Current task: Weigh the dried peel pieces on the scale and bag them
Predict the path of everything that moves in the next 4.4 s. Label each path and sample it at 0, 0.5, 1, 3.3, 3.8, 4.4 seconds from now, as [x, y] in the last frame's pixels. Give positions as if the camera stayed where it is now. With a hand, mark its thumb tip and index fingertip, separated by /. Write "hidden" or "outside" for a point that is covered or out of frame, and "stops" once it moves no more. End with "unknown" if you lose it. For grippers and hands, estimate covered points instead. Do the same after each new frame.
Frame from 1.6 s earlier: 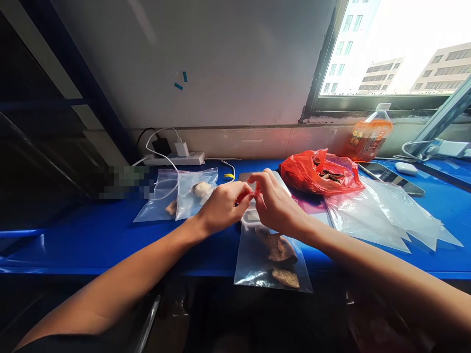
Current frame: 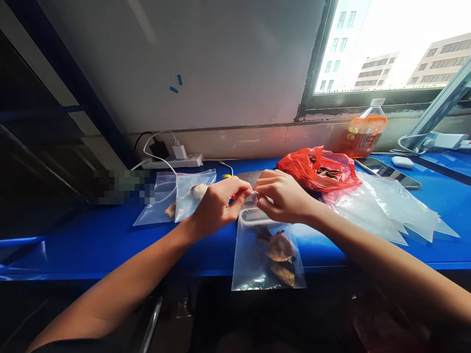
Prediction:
clear zip bag of dried peel: [267, 247] [265, 247] [247, 218] [197, 191] [192, 195] [192, 191]
left hand: [248, 192]/[250, 196] [246, 191]/[250, 195] [225, 171]/[226, 175] [196, 176]/[192, 177] [197, 178]/[196, 178] [273, 180]/[274, 180]
right hand: [259, 197]/[269, 206] [260, 197]/[272, 203] [275, 181]/[283, 187] [333, 150]/[326, 148] [324, 173]/[323, 174] [324, 166]/[319, 165]

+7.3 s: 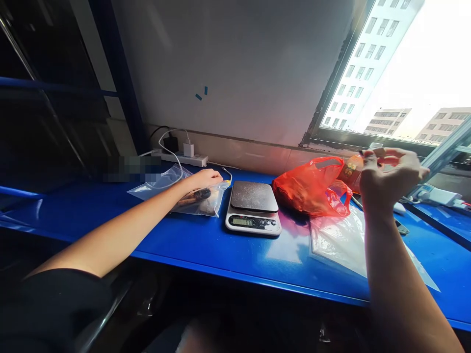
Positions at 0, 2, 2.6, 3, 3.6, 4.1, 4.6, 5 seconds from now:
long brown dried peel piece: hidden hidden [289, 161] [251, 196] [250, 203] stops

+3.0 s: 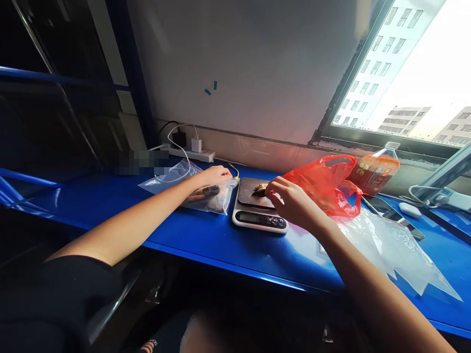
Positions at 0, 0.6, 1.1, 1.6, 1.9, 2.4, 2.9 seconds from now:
long brown dried peel piece: [259, 193] [257, 200] stops
right hand: [269, 194]/[267, 199] [266, 197]/[262, 201] [263, 197]/[261, 202] [263, 199]/[258, 201] [262, 199]/[260, 203] [261, 199]/[259, 202] [265, 196]/[259, 200]

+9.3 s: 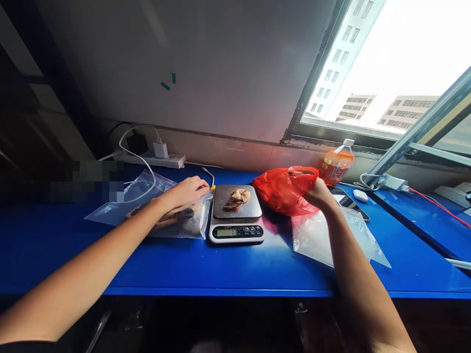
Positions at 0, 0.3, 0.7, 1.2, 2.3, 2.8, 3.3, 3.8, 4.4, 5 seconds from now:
small curled dried peel piece: hidden hidden [259, 203] [245, 208] stops
left hand: [207, 189]/[207, 192] [209, 189]/[207, 193] [210, 191]/[210, 189] [208, 192]/[208, 192] [277, 186]/[295, 183] [259, 186]/[258, 188] [260, 187]/[260, 188] [248, 191]/[247, 193] [214, 199]/[217, 196] [216, 203]/[217, 207]

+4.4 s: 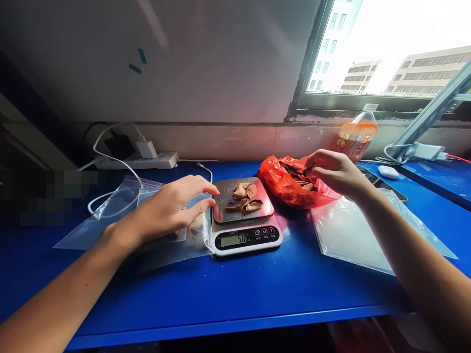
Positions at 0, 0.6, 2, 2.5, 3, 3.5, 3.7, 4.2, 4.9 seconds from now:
red plastic bag of peel: [295, 182] [295, 182] [295, 180] [292, 165] [294, 178] [296, 175] [296, 174] [294, 175] [301, 177]
left hand: [211, 201]/[215, 196] [215, 206]/[218, 210] [207, 192]/[210, 188] unknown
right hand: [308, 171]/[305, 168] [309, 180]/[307, 181] [296, 179]/[287, 178] [306, 170]/[307, 177] [297, 180]/[300, 187] [298, 174]/[298, 177] [292, 177]/[290, 177] [290, 177]/[285, 177] [310, 189]/[302, 187]

